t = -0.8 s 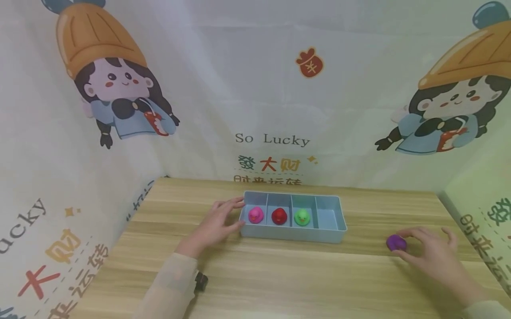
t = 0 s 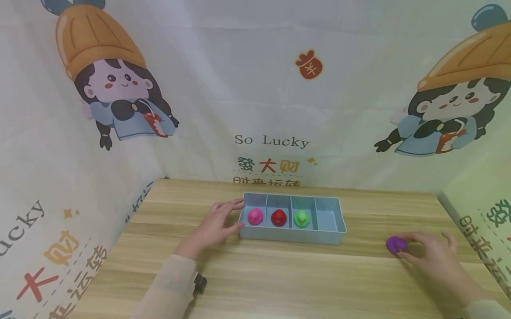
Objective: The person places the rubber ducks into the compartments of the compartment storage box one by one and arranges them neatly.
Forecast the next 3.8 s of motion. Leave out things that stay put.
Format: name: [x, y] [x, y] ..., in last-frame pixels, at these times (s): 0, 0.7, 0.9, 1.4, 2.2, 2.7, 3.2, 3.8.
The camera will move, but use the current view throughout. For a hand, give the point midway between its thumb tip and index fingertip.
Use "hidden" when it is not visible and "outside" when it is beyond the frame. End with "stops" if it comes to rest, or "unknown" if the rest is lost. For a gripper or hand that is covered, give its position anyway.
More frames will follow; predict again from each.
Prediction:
purple rubber duck: [397, 245] [388, 233] [382, 228] [368, 216] [342, 209] [330, 211] [327, 216] [326, 221]
right hand: [383, 241] [374, 229] [369, 224] [355, 214] [331, 206] [319, 209] [317, 212] [315, 217]

